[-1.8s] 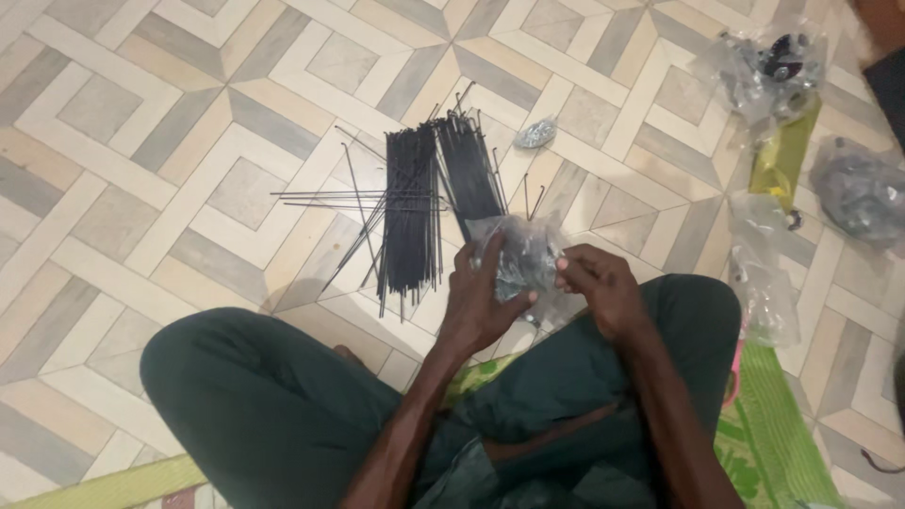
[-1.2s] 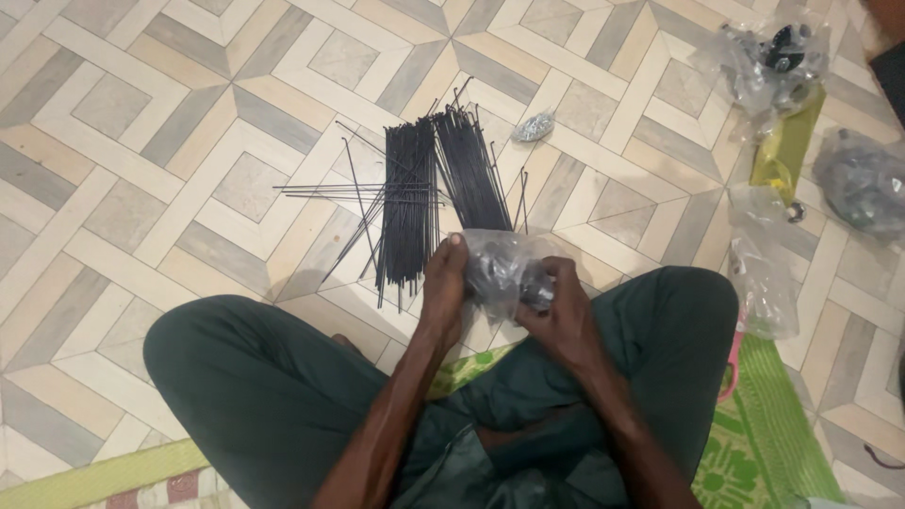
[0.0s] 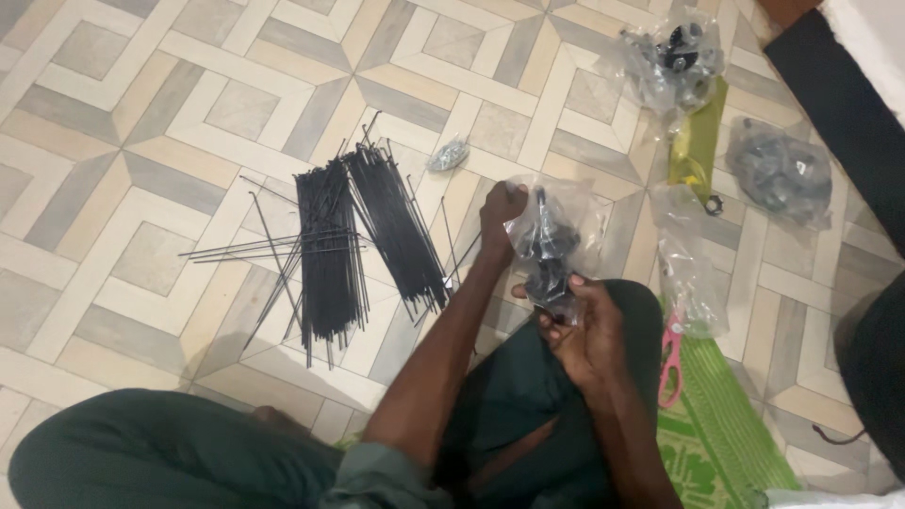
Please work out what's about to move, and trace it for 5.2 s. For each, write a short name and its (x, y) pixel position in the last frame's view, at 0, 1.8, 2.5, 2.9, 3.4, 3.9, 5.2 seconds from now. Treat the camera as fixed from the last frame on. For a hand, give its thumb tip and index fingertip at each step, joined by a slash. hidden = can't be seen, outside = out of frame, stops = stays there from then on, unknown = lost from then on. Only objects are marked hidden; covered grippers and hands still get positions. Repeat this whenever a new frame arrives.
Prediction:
black bicycle wheel hub: (546, 254) (246, 226) (158, 271) (226, 255) (315, 254) (329, 252) (290, 123)
small clear plastic hub wrapper: (546, 252) hidden (604, 230) stops
bundle of black spokes: (328, 252) (328, 252) (279, 235) (224, 271) stops
handful of black spokes: hidden hidden hidden hidden hidden (426, 240) (475, 242)
left hand: (523, 177)/(520, 191) (242, 230)/(261, 226) (153, 266)/(167, 259) (235, 248)/(247, 249) (323, 246)/(331, 248) (337, 250)/(342, 254) (302, 155)/(297, 118)
right hand: (578, 278)/(546, 270) (710, 135)/(723, 125) (276, 283)/(263, 275) (384, 246)/(366, 239) (412, 217)/(434, 206) (417, 226)/(433, 211) (454, 249)/(449, 234)

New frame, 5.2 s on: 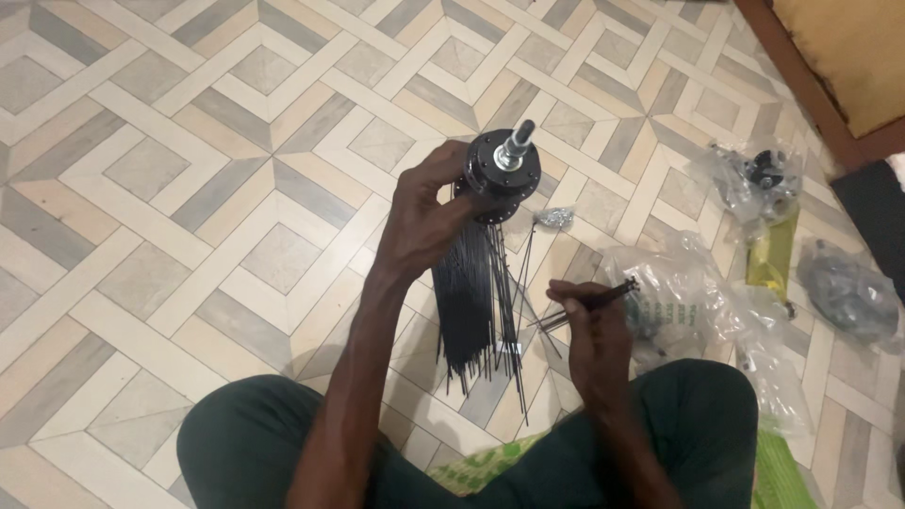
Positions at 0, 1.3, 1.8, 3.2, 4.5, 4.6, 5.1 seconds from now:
black bicycle wheel hub: (499, 175) (511, 198) (517, 214) (512, 200) (517, 208) (512, 202) (500, 181)
handful of black spokes: (591, 303) (769, 161) (738, 164) (766, 145) (606, 175) (678, 177) (727, 142)
left hand: (499, 202)/(507, 173) (499, 213)/(513, 175) (504, 224)/(522, 189) (513, 216)/(509, 181) (503, 229)/(508, 192) (502, 223)/(505, 187) (489, 203)/(489, 164)
right hand: (569, 305)/(566, 291) (720, 153)/(736, 119) (700, 171)/(679, 151) (742, 133)/(753, 88) (595, 219)/(592, 211) (637, 194)/(622, 188) (687, 151)/(693, 121)

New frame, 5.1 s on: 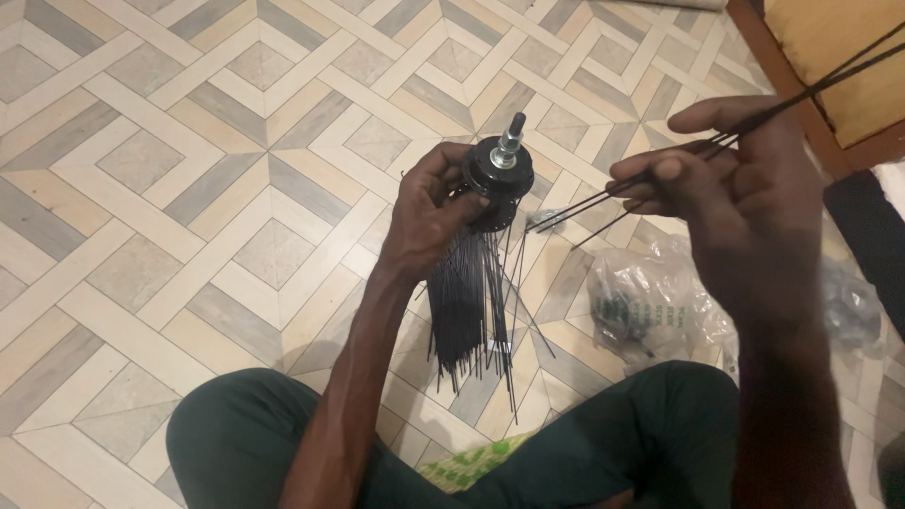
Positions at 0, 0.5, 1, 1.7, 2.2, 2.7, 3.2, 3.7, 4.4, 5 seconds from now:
handful of black spokes: (714, 144) (697, 154) (692, 156) (687, 154) (584, 172) (684, 152) hidden hidden hidden hidden
few black spokes: hidden hidden hidden hidden hidden hidden (519, 287) (514, 290) (576, 283) (704, 179)
left hand: (485, 201)/(486, 163) (493, 199)/(494, 152) (493, 197)/(494, 165) (496, 201)/(498, 162) (493, 200)/(496, 163) (490, 201)/(498, 155) (488, 196)/(494, 155) (472, 198)/(479, 151) stops
right hand: (676, 152)/(683, 123) (643, 165)/(654, 152) (633, 166)/(646, 154) (623, 166)/(631, 154) (574, 199)/(577, 187) (628, 144)/(639, 146) (548, 260)/(555, 241) (517, 288)/(522, 278) (558, 283)/(549, 275) (645, 179)/(675, 151)

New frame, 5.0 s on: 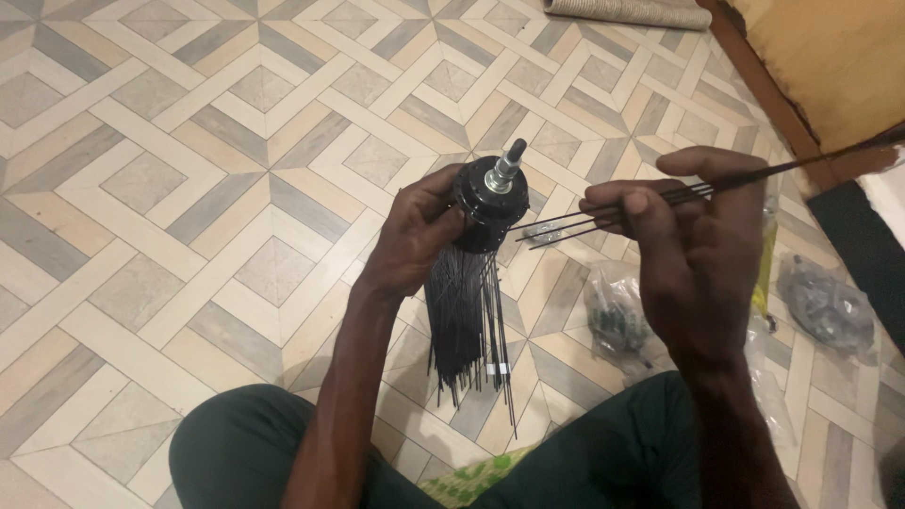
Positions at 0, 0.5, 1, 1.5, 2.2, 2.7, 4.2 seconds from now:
black bicycle wheel hub: (489, 201) (495, 208) (500, 212) (513, 224) (493, 209) (450, 212) (456, 191)
few black spokes: (700, 188) (617, 188) (514, 314) hidden hidden hidden hidden
left hand: (469, 214)/(490, 172) (467, 228)/(497, 185) (487, 228)/(497, 186) (496, 238)/(514, 200) (416, 172)/(487, 189) (437, 237)/(446, 196) (448, 210)/(456, 164)
right hand: (643, 189)/(671, 163) (595, 224)/(596, 213) (502, 303)/(510, 297) (491, 242)/(471, 232) (543, 345)/(545, 311) (493, 318)/(517, 283) (578, 308)/(580, 294)

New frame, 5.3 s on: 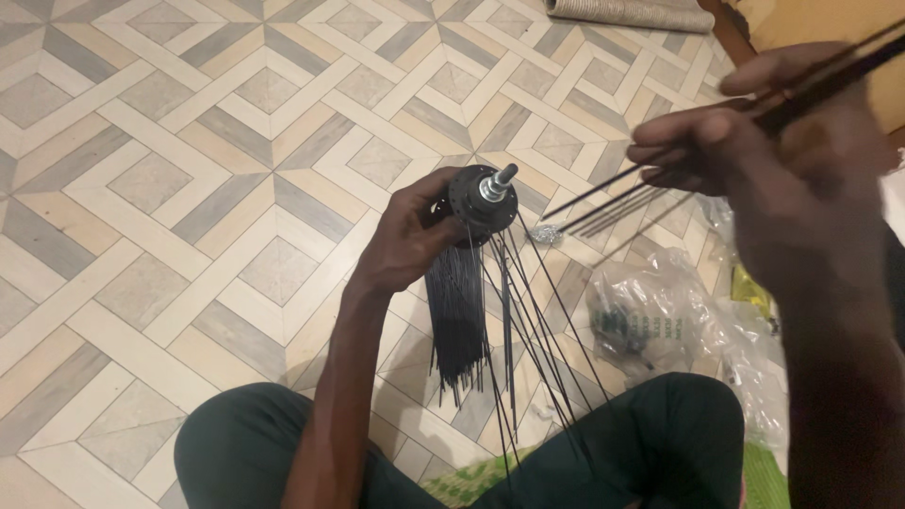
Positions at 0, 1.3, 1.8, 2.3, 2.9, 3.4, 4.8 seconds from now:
black bicycle wheel hub: (479, 202) (497, 217) (490, 214) (487, 208) (487, 208) (485, 203) (493, 220)
handful of black spokes: (735, 130) (682, 128) (683, 162) (689, 142) (768, 160) (743, 167) (688, 138)
left hand: (476, 222)/(484, 179) (489, 242)/(500, 199) (488, 237)/(497, 193) (485, 227)/(489, 190) (486, 229)/(484, 194) (489, 221)/(482, 186) (487, 241)/(490, 208)
right hand: (726, 106)/(728, 83) (645, 126)/(645, 122) (644, 162)/(630, 149) (645, 142)/(654, 123) (809, 125)/(740, 145) (759, 133)/(721, 140) (654, 153)/(652, 144)

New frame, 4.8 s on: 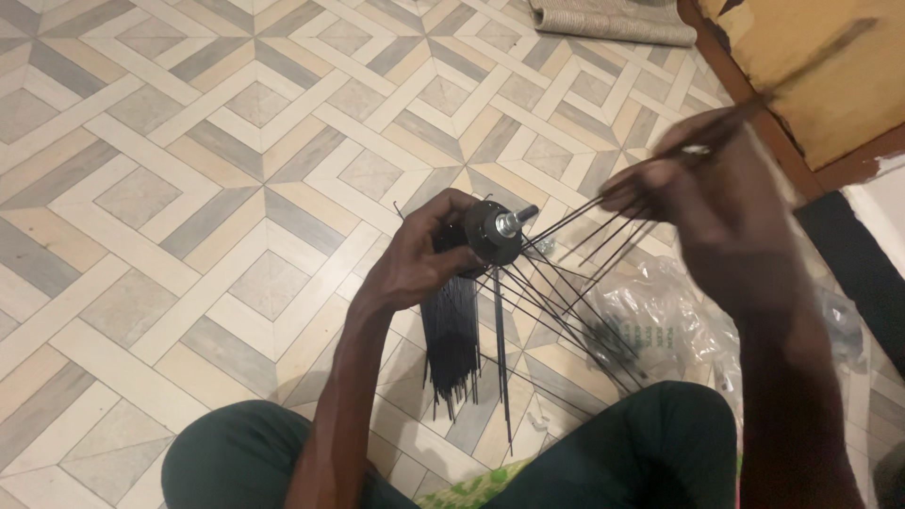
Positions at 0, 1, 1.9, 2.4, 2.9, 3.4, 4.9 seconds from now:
black bicycle wheel hub: (491, 233) (386, 187) (442, 193) (453, 198) (455, 200) stops
handful of black spokes: (686, 153) (607, 341) (532, 413) (665, 275) (647, 198) (624, 196) (541, 350)
left hand: (485, 255)/(487, 221) (401, 194)/(372, 169) (444, 215)/(426, 184) (455, 220)/(435, 185) (453, 224)/(435, 189) (456, 225)/(438, 188) (458, 223)/(424, 202)
right hand: (652, 168)/(650, 158) (593, 336)/(595, 321) (527, 404)/(519, 380) (625, 265)/(621, 247) (610, 193)/(627, 170) (586, 194)/(585, 191) (524, 346)/(520, 338)

